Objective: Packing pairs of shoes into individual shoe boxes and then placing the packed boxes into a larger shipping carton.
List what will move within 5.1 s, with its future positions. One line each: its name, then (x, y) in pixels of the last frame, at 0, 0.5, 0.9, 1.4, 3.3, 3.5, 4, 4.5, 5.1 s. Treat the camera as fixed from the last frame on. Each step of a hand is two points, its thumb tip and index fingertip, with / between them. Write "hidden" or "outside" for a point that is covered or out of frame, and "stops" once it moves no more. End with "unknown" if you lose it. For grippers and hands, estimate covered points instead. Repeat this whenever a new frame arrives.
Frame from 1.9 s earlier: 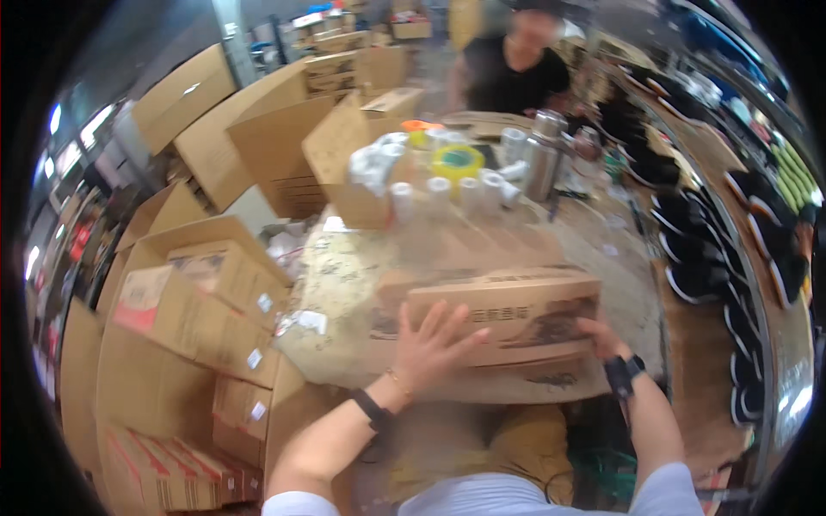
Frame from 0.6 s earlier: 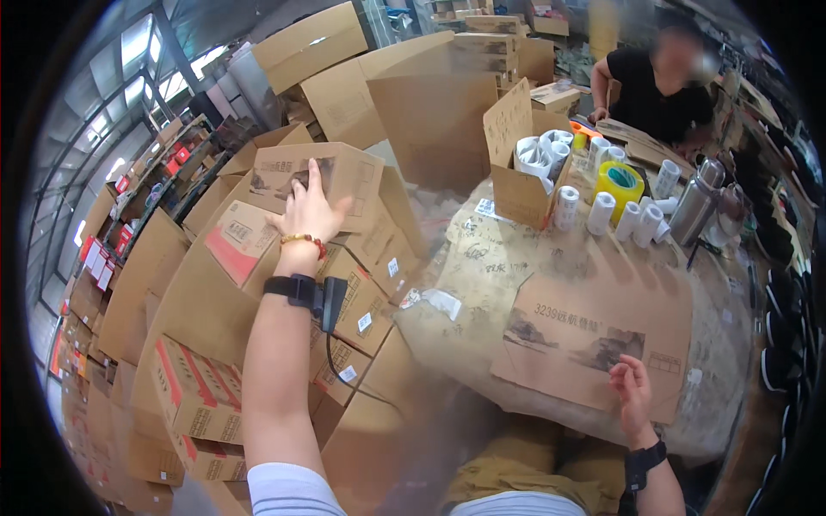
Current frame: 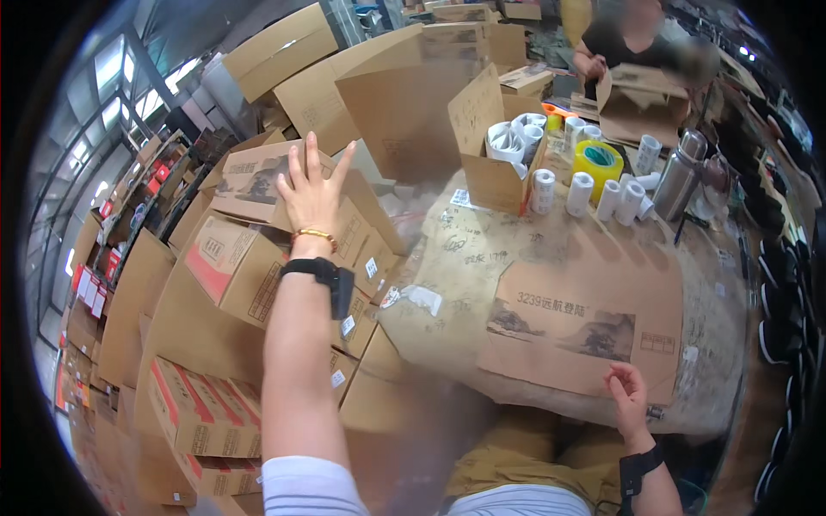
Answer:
brown printed shoe box: (581, 325) (581, 325) (581, 325) (581, 325) (665, 346) (627, 283) (637, 293) (628, 321) (626, 329)
left hand: (318, 192)/(348, 144) (330, 204)/(348, 162) (334, 201)/(337, 171) (235, 280)/(206, 278) (599, 343)/(597, 287) (553, 233)/(555, 229) (584, 279)/(574, 218) (583, 289)/(593, 234) (597, 354)/(602, 312)
right hand: (611, 379)/(611, 367) (606, 387)/(605, 378) (605, 387)/(604, 383) (654, 371)/(654, 368) (726, 386)/(711, 358) (691, 332)/(707, 299) (714, 281)/(726, 265) (678, 315)/(697, 279) unknown

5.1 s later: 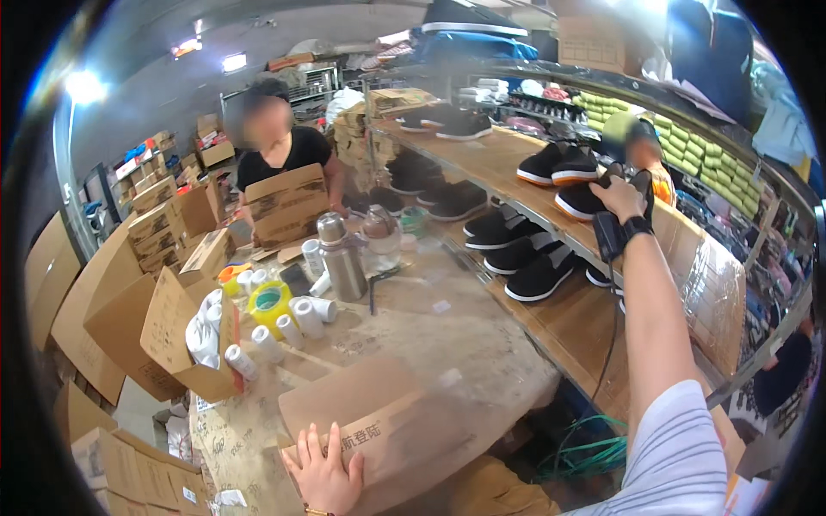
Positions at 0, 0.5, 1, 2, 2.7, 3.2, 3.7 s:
brown printed shoe box: (361, 426) (324, 397) (292, 412) (326, 389) (336, 414) (332, 416) (362, 455)
black shoe with orange sole: (587, 199) (567, 284) (369, 379) hidden hidden hidden hidden
black shoe with orange sole: (638, 197) (599, 228) (467, 385) (346, 399) hidden hidden hidden
left hand: (357, 459)/(330, 431) (341, 450)/(338, 435) (361, 434)/(330, 397) (292, 416)/(261, 395) (323, 464)/(302, 403) (320, 465)/(294, 435) (299, 445)/(295, 452)
right hand: (594, 185)/(613, 185) (584, 253)/(598, 267) (467, 384)/(449, 385) (390, 348)/(392, 335) (405, 412)/(350, 370) (402, 403)/(389, 370) (401, 384)/(408, 388)

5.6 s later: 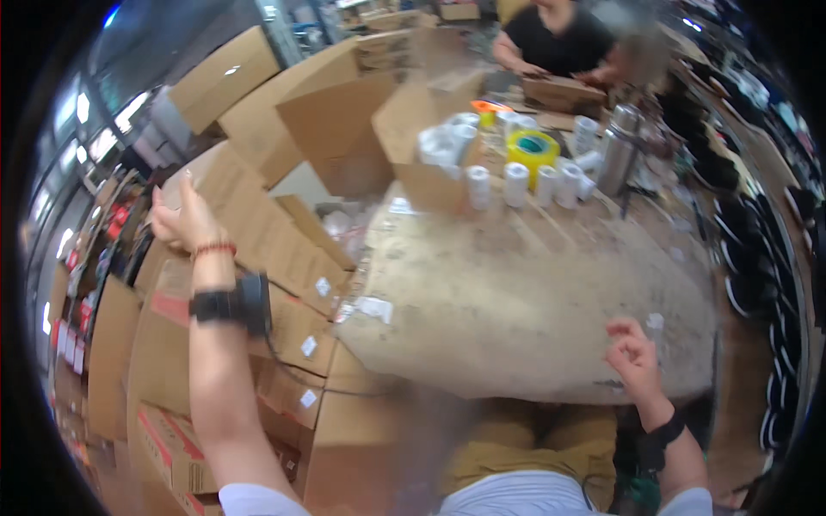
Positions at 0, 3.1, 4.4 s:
left hand: (182, 176)/(167, 181) (701, 329)/(672, 424) (478, 356)/(481, 339)

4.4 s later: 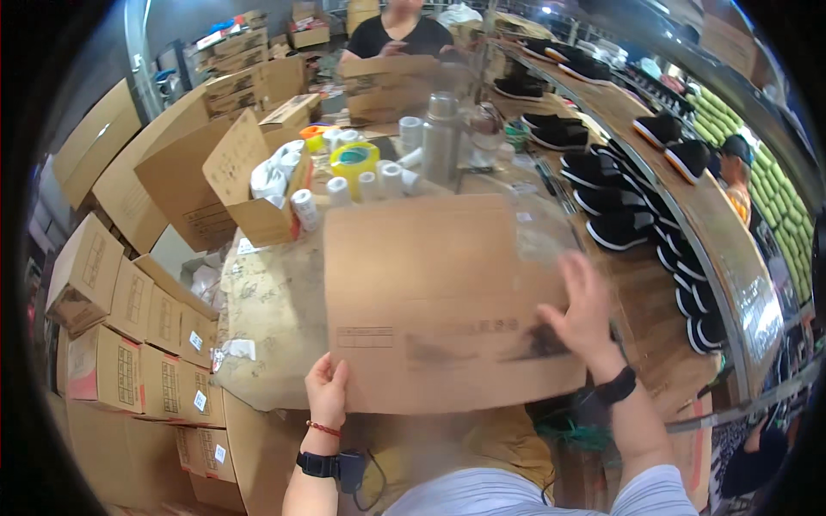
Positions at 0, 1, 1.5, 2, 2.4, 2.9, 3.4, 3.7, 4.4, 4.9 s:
brown printed shoe box: (445, 303) (397, 262) (396, 259) (402, 256) (403, 265) (393, 249) (372, 246) (376, 252) (391, 236) (391, 236)
black shoe with orange sole: (658, 129) (658, 129) (658, 129) (658, 129) (658, 129) (658, 129) (653, 129) (658, 134) (518, 224) (423, 272)
black shoe with orange sole: (688, 160) (688, 160) (688, 160) (688, 160) (688, 160) (688, 160) (691, 153) (699, 159) (591, 222) (506, 277)
left hand: (346, 364)/(344, 348) (320, 247)/(319, 236) (325, 246)/(305, 223) (328, 242)/(329, 232) (340, 265)/(327, 236) (342, 272)/(335, 244) (371, 295)/(372, 279) (376, 294)/(373, 277) (503, 270)/(500, 234) (388, 296)/(395, 277)
right hand: (547, 306)/(566, 259) (495, 251)/(486, 217) (411, 257)/(413, 249) (455, 222)/(455, 187) (444, 243)/(441, 203) (460, 241)/(469, 231) (662, 119)/(673, 133) (656, 145)/(680, 131) (592, 210)/(576, 206) (515, 272)/(484, 266)

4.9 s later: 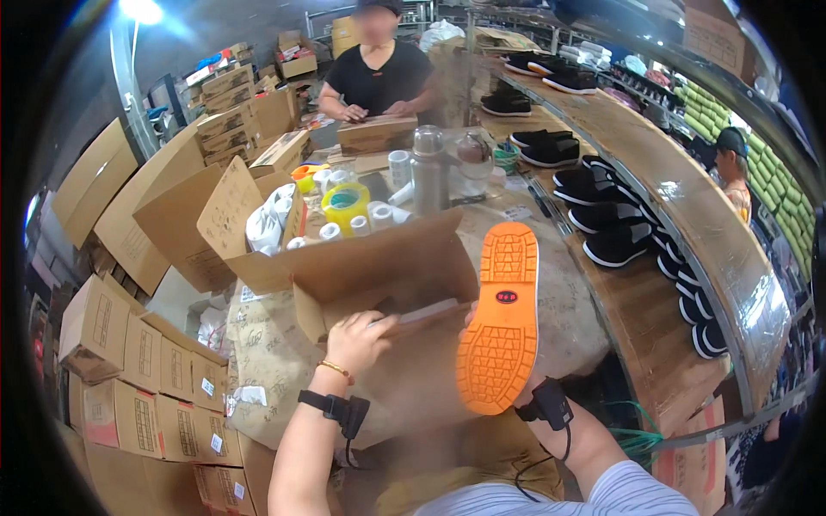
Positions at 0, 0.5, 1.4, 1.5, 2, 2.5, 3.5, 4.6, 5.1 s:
brown printed shoe box: (381, 284) (381, 284) (397, 316) (396, 320) (411, 326) (293, 302) (67, 309) hidden hidden
black shoe with orange sole: (501, 317) (386, 301) hidden hidden hidden hidden hidden hidden hidden
left hand: (388, 341)/(393, 322) (399, 351)/(403, 338) (362, 375)/(352, 304) (368, 367)/(355, 298) (384, 391)/(368, 325) (290, 343)/(292, 324) unknown
right hand: (511, 310)/(479, 306) (418, 319)/(409, 310) (465, 327)/(421, 274) (465, 326)/(421, 271) (476, 308)/(463, 279) (427, 363)/(434, 294) (473, 332)/(488, 300) (563, 458)/(563, 461) (560, 494)/(557, 496)

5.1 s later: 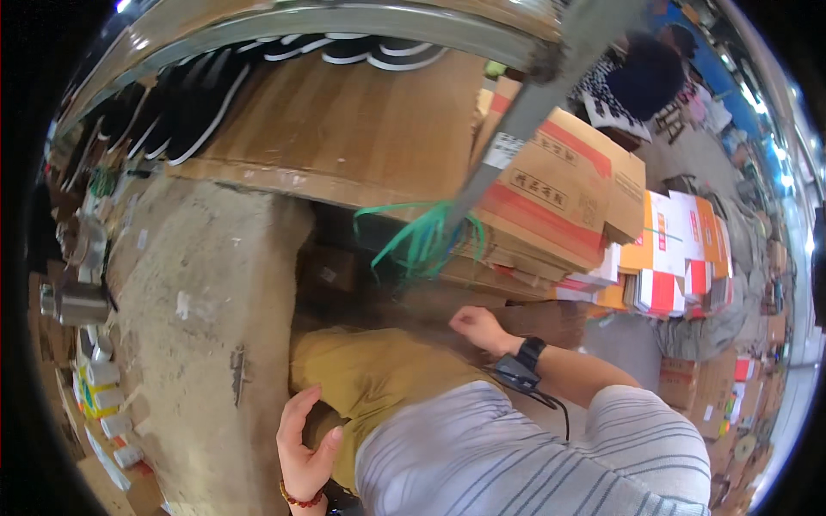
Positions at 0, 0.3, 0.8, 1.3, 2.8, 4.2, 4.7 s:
stack of flat red-striped boxes: (558, 183) (558, 183) (559, 170) (565, 169) (587, 193) (674, 201) (637, 172)
left hand: (341, 429)/(317, 395) (366, 408)/(347, 366) (373, 419)/(357, 377) (392, 432)/(377, 390) (376, 455)/(358, 413) (503, 453)/(489, 378) (425, 479)/(376, 452)
right hand: (450, 325)/(452, 326) (531, 295)/(527, 295) (569, 238)/(547, 243) (580, 203)/(564, 203) (630, 221)/(618, 223) (698, 274)/(682, 245) (615, 241)/(591, 248)

